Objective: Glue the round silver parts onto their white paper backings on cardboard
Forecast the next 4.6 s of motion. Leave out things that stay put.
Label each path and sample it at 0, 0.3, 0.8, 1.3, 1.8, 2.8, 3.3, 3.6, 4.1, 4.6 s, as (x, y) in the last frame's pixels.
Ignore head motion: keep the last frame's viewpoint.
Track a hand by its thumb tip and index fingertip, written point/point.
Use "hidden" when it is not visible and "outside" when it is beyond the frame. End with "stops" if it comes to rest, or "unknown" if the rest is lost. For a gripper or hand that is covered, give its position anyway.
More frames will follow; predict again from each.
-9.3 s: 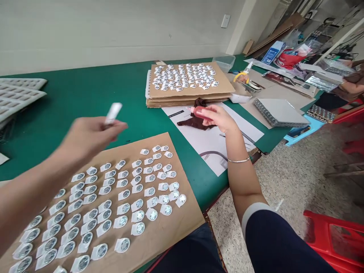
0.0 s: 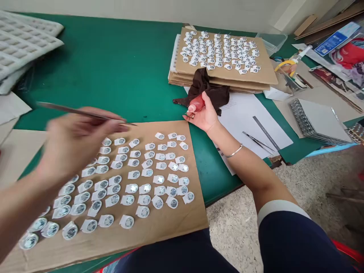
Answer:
red glue squeeze bottle: (197, 105) (199, 101) (203, 104) (208, 102) (208, 103) (210, 102) (209, 103) (201, 109) (192, 117) (190, 120)
metal tweezers: (88, 114) (149, 108) (152, 113) (169, 140) (173, 139) (173, 139) (174, 143) (178, 155) (183, 161) (183, 161)
left hand: (130, 121)/(134, 121) (160, 114)/(158, 117) (165, 117)/(165, 117) (180, 140)/(183, 136) (181, 139)/(184, 137) (181, 139)/(185, 137) (180, 140)/(186, 140) (175, 150)/(182, 152) (179, 153)/(183, 152) (180, 154)/(184, 151)
right hand: (207, 91)/(195, 106) (213, 84)/(198, 101) (213, 85)/(199, 104) (218, 82)/(207, 101) (216, 84)/(208, 105) (223, 81)/(208, 104) (218, 83)/(207, 103) (201, 94)/(199, 110) (180, 118)/(188, 122) (177, 123)/(187, 125)

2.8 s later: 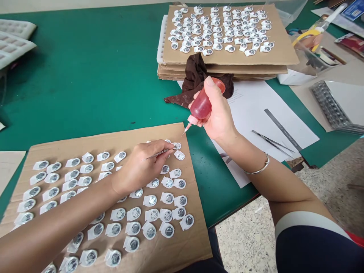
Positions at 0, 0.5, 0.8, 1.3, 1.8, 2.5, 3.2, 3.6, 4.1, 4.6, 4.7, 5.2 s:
red glue squeeze bottle: (205, 102) (203, 103) (193, 112) (182, 124) (179, 128) (178, 129) (179, 126) (180, 125) (181, 124) stops
metal tweezers: (161, 153) (162, 158) (171, 170) (177, 177) (177, 177) (177, 177) (177, 177) (177, 177) (177, 177) (175, 176) (175, 176) (172, 173)
left hand: (172, 151)/(177, 148) (171, 153)/(179, 153) (166, 165)/(175, 166) (171, 169)/(177, 165) (172, 169)/(178, 163) (173, 169)/(178, 162) (173, 168)/(177, 164) (173, 169)/(177, 165) (171, 168)/(177, 164) (166, 167)/(176, 162) (166, 167)/(176, 163) (165, 164)/(174, 165)
right hand: (221, 68)/(203, 103) (213, 72)/(200, 103) (190, 92)/(192, 113) (165, 127)/(177, 130) (162, 134)/(177, 134) (162, 135)/(176, 134) (163, 132)/(176, 131) (164, 130)/(178, 130) (165, 129)/(178, 128) stops

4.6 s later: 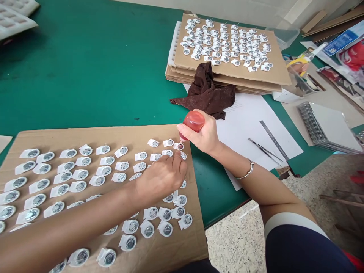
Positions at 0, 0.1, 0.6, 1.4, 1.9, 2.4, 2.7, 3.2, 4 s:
red glue squeeze bottle: (192, 124) (193, 123) (193, 124) (207, 127) (213, 139) (209, 139) (208, 139) (208, 141) (207, 143)
metal tweezers: (178, 174) (177, 174) (175, 171) (165, 162) (162, 156) stops
left hand: (170, 165)/(179, 162) (170, 165)/(179, 162) (169, 162)/(176, 164) (175, 156)/(177, 160) (173, 154)/(176, 158) stops
right hand: (177, 126)/(189, 128) (177, 126)/(189, 128) (178, 127)/(189, 128) (192, 130)/(200, 126) (201, 138)/(206, 133) (197, 139)/(202, 135) (197, 140)/(202, 134) (195, 143)/(201, 137) (194, 145)/(199, 140)

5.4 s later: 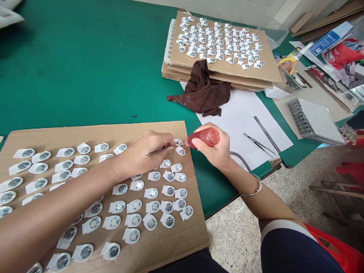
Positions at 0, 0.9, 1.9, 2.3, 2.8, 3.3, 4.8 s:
red glue squeeze bottle: (204, 138) (202, 138) (226, 125) (217, 127) (202, 134) stops
metal tweezers: (160, 150) (160, 150) (162, 166) (166, 169) (175, 183) stops
left hand: (172, 149)/(175, 153) (171, 149)/(176, 152) (179, 161)/(184, 161) (177, 163)/(182, 165) (172, 171)/(179, 174) (173, 171)/(181, 169) (173, 171)/(181, 171)
right hand: (192, 140)/(196, 137) (189, 141)/(195, 138) (232, 113)/(223, 115) (217, 118)/(214, 118) (189, 135)/(198, 131) stops

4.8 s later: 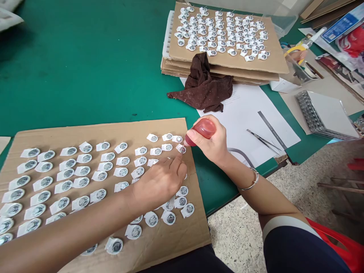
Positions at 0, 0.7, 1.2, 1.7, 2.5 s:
metal tweezers: (176, 180) (173, 177) (168, 176) (167, 171) (164, 162)
left hand: (173, 169)/(181, 169) (169, 167)/(178, 174) (168, 168)/(181, 168) (177, 162)/(179, 167) (178, 158)/(181, 163)
right hand: (187, 132)/(197, 127) (188, 134)/(199, 128) (187, 136)/(200, 129) (186, 143)/(199, 133) (190, 139)/(201, 133)

